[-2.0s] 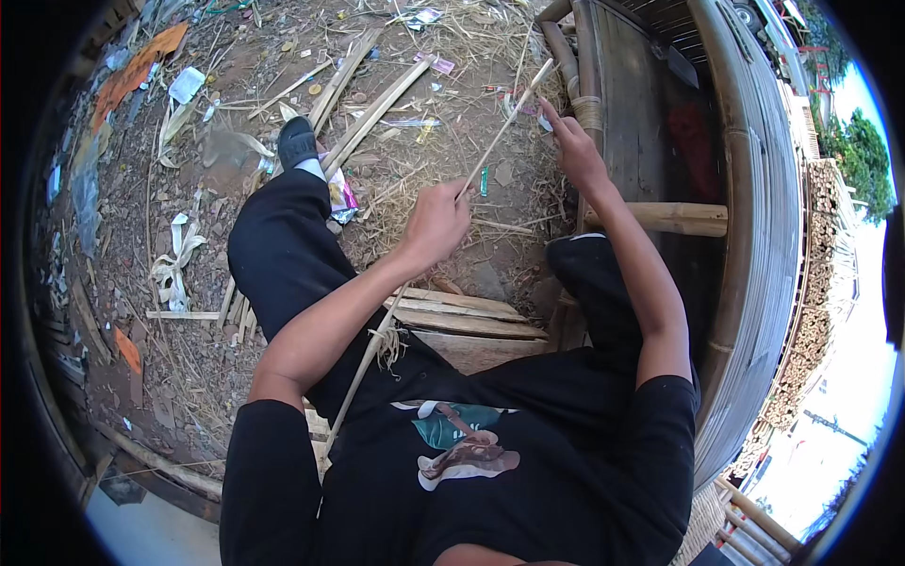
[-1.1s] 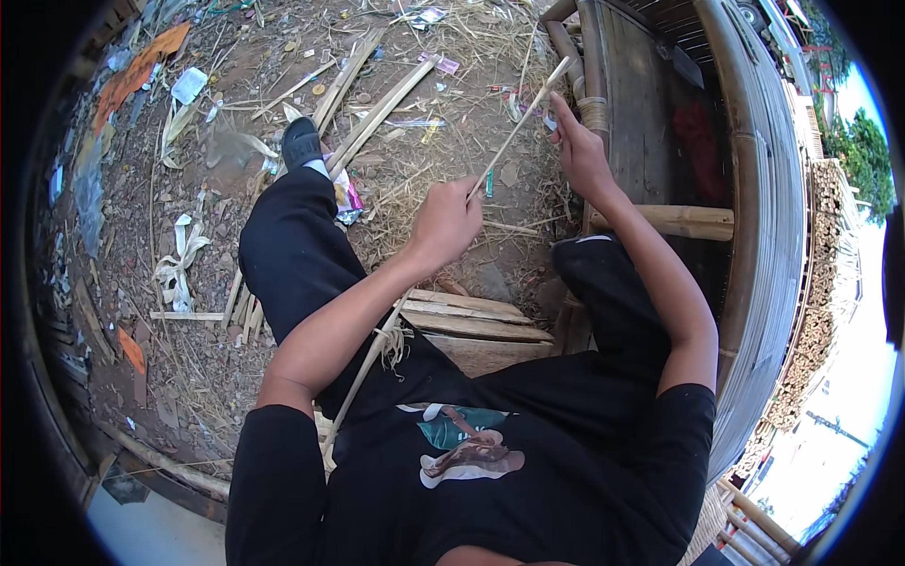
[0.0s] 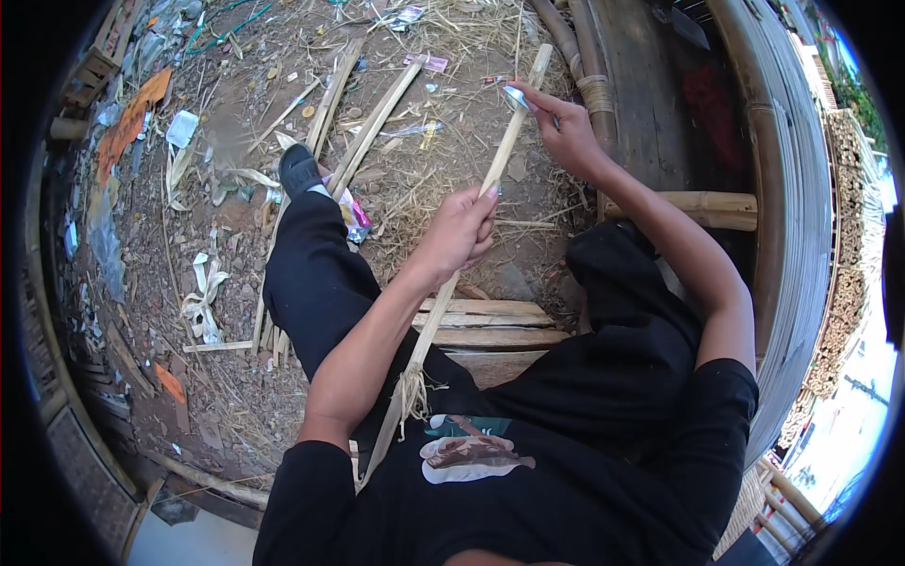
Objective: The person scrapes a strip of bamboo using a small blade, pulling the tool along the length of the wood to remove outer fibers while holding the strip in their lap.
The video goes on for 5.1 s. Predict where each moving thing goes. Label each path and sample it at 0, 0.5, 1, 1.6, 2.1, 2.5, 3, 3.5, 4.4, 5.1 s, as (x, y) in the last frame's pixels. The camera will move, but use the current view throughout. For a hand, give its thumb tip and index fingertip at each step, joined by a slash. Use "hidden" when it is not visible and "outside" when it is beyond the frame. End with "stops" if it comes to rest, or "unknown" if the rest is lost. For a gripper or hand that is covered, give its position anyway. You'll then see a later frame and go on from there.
long bamboo strip: (457, 266) (463, 274) (463, 273) (465, 266) (468, 266) (449, 259) (455, 258) (473, 249) (465, 253) (466, 252)
small knife blade: (520, 99) (522, 120) (524, 127) (528, 118) (528, 119) (528, 164) (539, 105) (562, 75) (521, 119) (529, 114)
right hand: (535, 102)/(515, 80) (533, 124)/(517, 108) (532, 128)/(513, 117) (525, 114)/(519, 99) (532, 120)/(519, 105) (517, 170)/(508, 145) (525, 106)/(519, 82) (545, 73)/(546, 56) (548, 104)/(523, 84) (537, 113)/(519, 92)

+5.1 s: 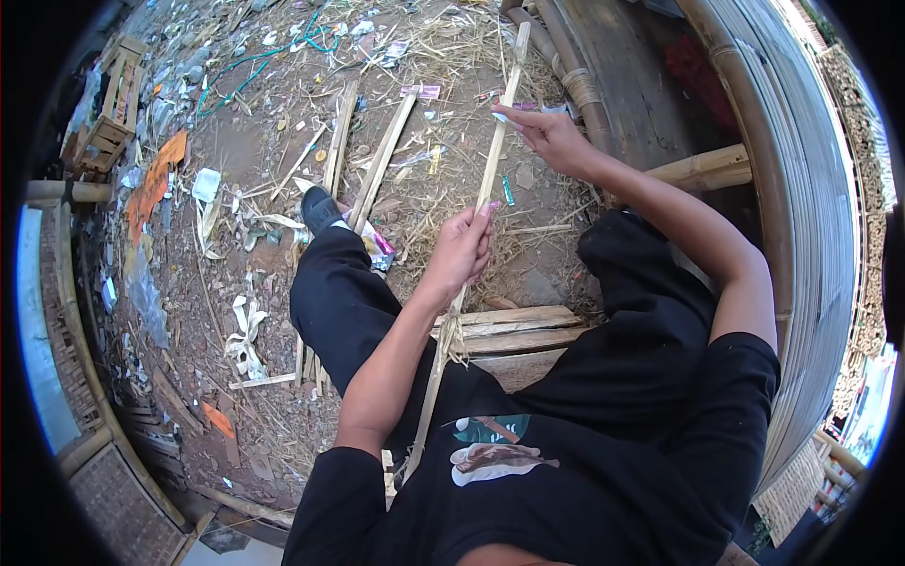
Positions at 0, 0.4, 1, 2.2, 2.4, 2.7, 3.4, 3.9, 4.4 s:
small knife blade: (509, 120) (512, 111) (510, 128) (521, 115) (522, 113) (526, 112) (532, 102) (504, 140) (531, 105)
left hand: (485, 201)/(487, 230) (490, 205)/(491, 233) (490, 208)/(493, 233) (507, 203)/(488, 173) (506, 203)/(486, 180) (504, 200)/(489, 179) (498, 202)/(516, 180) stops
right hand: (517, 118)/(495, 102) (532, 108)/(509, 89) (522, 120)/(499, 103) (525, 109)/(509, 95) (530, 115)/(508, 102) (532, 115)/(508, 100) (536, 105)/(514, 89) (523, 127)/(499, 120) (540, 107)/(521, 99)

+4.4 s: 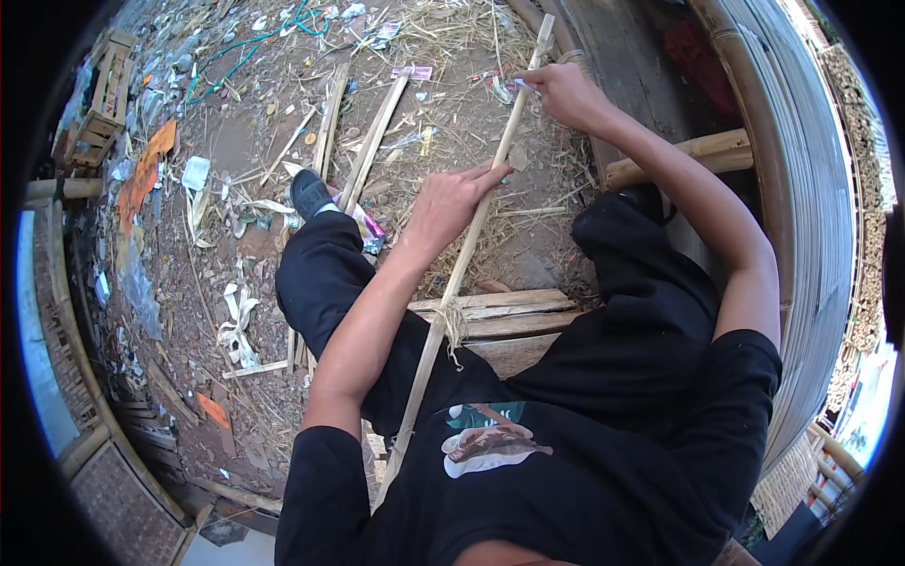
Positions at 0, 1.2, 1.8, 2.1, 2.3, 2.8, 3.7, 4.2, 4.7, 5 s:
small knife blade: (526, 85) (515, 94) (504, 108) (494, 117) (527, 77) (495, 112) (488, 149) (506, 104) (484, 142) (481, 147)
left hand: (492, 187)/(509, 166) (488, 183)/(508, 163) (489, 181)/(507, 159) (488, 180)/(506, 156) (486, 180)/(500, 155) (485, 179)/(500, 152) (482, 180)/(497, 157) stops
right hand: (535, 87)/(515, 79) (526, 94)/(503, 84) (520, 97)/(496, 81) (517, 99)/(494, 84) (525, 80)/(504, 61) (509, 103)/(483, 86) (506, 129)/(474, 117) (525, 111)/(490, 99) (513, 127)/(478, 116) (509, 131)/(472, 121)

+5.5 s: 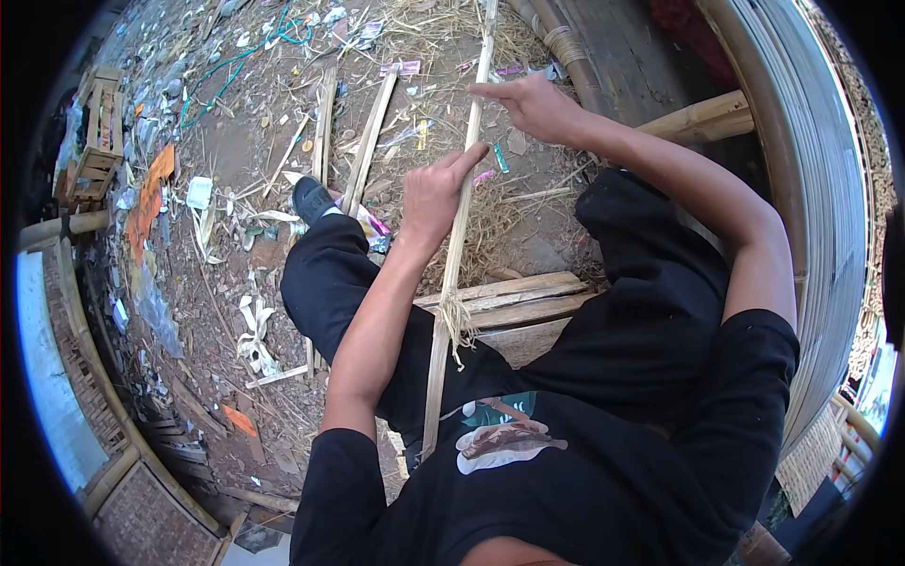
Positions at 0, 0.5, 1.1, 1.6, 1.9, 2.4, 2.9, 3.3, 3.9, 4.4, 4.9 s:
long bamboo strip: (458, 231) (457, 232) (458, 229) (459, 232) (461, 231) (458, 231) (458, 233) (458, 232) (466, 221) (470, 211) (479, 207)
small knife blade: (488, 98) (471, 122) (473, 130) (485, 102) (489, 95) (479, 122) (474, 123) (474, 137) (542, 67) (499, 89) (517, 62)
left hand: (468, 166)/(483, 144) (465, 167)/(481, 146) (467, 165)/(482, 144) (467, 167)/(482, 146) (469, 169)/(484, 147) (469, 168)/(483, 149) (468, 171)/(483, 151) (463, 173)/(480, 152) (473, 167)/(489, 144) (467, 153)/(468, 117) (492, 169)/(504, 183)
right hand: (501, 102)/(466, 95) (495, 112)/(457, 107) (500, 114)/(460, 109) (504, 110)/(464, 99) (509, 100)/(470, 87) (507, 114)/(464, 103) (506, 112)/(463, 103) (506, 122)/(460, 115) (541, 67)/(518, 44) (491, 84)/(497, 92) (509, 58)/(521, 75)

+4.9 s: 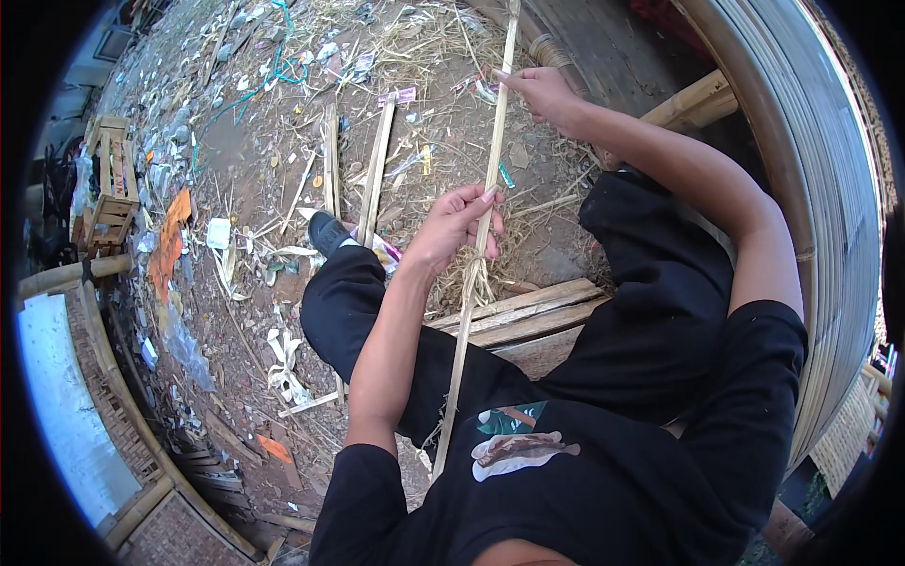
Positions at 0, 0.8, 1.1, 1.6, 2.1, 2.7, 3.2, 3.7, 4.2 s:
small knife blade: (503, 79) (535, 38) (500, 93) (513, 76) (509, 85) (503, 83) (508, 86) (495, 99) (499, 84)
left hand: (490, 188)/(504, 201) (502, 206)/(497, 214) (487, 200)/(471, 211) (500, 195)/(509, 214) (480, 187)/(491, 200) (485, 185)/(498, 196) (479, 184)/(498, 189) stops
right hand: (495, 76)/(510, 92) (524, 34)/(530, 51) (494, 90)/(511, 101) (497, 74)/(514, 87) (504, 81)/(502, 86) (511, 80)/(493, 71) (516, 85)/(489, 78) (513, 88)/(486, 83) (510, 80)/(488, 70)

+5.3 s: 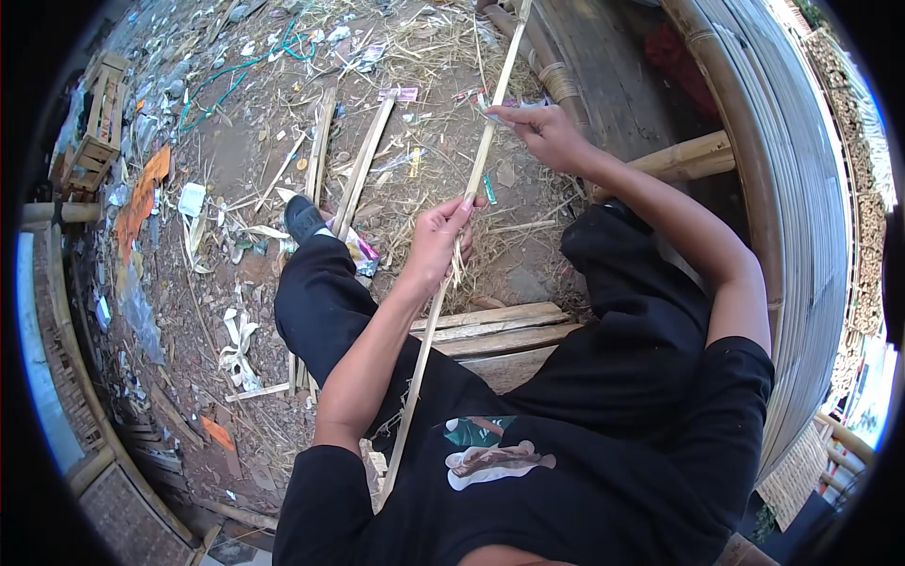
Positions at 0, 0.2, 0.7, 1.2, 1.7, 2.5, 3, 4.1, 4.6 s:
long bamboo strip: (457, 241) (463, 243) (464, 257) (463, 264) (465, 273) (463, 275) (461, 267) (415, 303) (408, 311)
small knife blade: (499, 119) (527, 95) (516, 110) (496, 163) (507, 133) (496, 153) (497, 162) (584, 207) (554, 297)
left hand: (477, 199)/(494, 203) (482, 199)/(491, 201) (480, 216)/(474, 193) (482, 212)/(475, 186) (484, 215)/(472, 187) (485, 216)/(461, 207) (486, 229)/(463, 215) (409, 322)/(440, 300) (393, 332)/(437, 314)
right hand: (526, 110)/(502, 98) (530, 104)/(506, 90) (531, 117)/(503, 104) (512, 146)/(487, 139) (514, 139)/(489, 128) (510, 147)/(485, 140) (513, 152)/(489, 140) (581, 218)/(604, 216) (552, 306)/(549, 273)

